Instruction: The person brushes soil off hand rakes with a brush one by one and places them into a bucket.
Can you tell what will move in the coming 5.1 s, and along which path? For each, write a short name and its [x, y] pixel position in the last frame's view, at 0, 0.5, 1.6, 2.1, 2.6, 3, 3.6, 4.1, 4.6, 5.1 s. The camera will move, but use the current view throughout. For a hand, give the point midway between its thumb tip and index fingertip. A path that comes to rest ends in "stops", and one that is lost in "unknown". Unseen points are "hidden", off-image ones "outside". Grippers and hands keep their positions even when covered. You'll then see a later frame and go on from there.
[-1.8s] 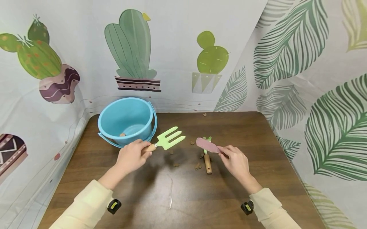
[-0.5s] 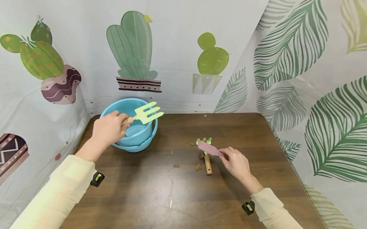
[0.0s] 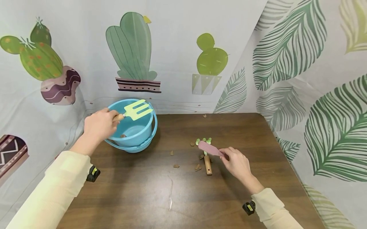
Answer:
green hand fork with wooden handle: [128, 113] [124, 117] [125, 123] [127, 128] [126, 135] stops
pink cleaning brush: [213, 150] [213, 150] [213, 152] [214, 152] [214, 152] [215, 151] [220, 148] [224, 147] [226, 146] [227, 146]
left hand: [118, 119] [118, 118] [120, 123] [124, 129] [118, 126] [123, 121] [142, 120] [159, 127] [172, 140] [188, 150]
right hand: [222, 155] [222, 156] [223, 157] [223, 157] [223, 157] [225, 156] [229, 154] [233, 152] stops

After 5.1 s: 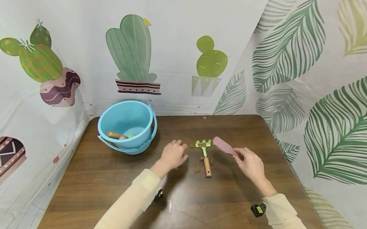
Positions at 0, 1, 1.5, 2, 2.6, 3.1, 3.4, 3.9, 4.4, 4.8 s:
small green rake with wooden handle: [206, 158] [205, 156] [205, 156] [204, 156] [204, 155] [203, 153] [201, 152] [199, 152] [196, 151] [195, 150]
left hand: [188, 152] [209, 165] [211, 166] [207, 164] [205, 163] [203, 160] [201, 159] [199, 160] [193, 160] [190, 158]

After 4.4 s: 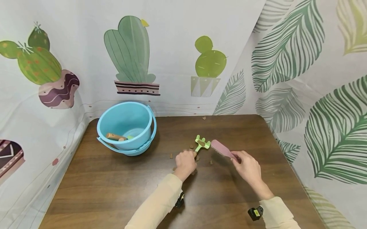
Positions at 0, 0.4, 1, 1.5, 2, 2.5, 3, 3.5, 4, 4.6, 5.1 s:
small green rake with wooden handle: [196, 151] [194, 151] [190, 152] [188, 155] [183, 156] [176, 156] [175, 155] [176, 155] [176, 154] stops
pink cleaning brush: [225, 151] [221, 148] [217, 147] [211, 148] [202, 148] [192, 148] stops
left hand: [193, 161] [190, 159] [185, 160] [183, 163] [177, 165] [171, 164] [171, 163] [171, 163] [170, 162] stops
right hand: [233, 157] [230, 155] [226, 154] [220, 154] [211, 154] [201, 154] [196, 153] stops

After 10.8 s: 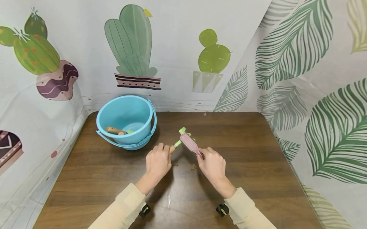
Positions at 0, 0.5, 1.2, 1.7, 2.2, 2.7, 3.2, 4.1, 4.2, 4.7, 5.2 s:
pink cleaning brush: [192, 146] [193, 147] [190, 142] [192, 145] [194, 147] [193, 147] [192, 145] [196, 150] [197, 150] [199, 149] [201, 147]
right hand: [200, 153] [201, 154] [198, 149] [200, 152] [202, 155] [202, 155] [201, 153] [205, 157] [206, 157] [208, 156] [210, 153]

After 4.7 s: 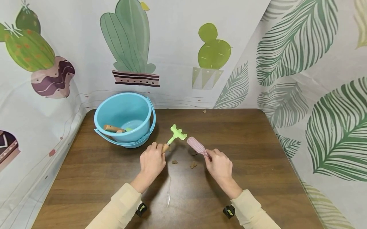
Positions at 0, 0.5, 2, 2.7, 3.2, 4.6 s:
small green rake with wooden handle: [168, 144] [167, 145] [172, 149] [175, 151] [179, 153] [183, 155]
pink cleaning brush: [199, 147] [201, 145] [203, 140] [201, 139] [198, 138] [193, 141]
left hand: [162, 152] [162, 152] [170, 155] [174, 159] [179, 162] [184, 164]
right hand: [208, 154] [209, 152] [210, 147] [208, 145] [207, 144] [202, 144]

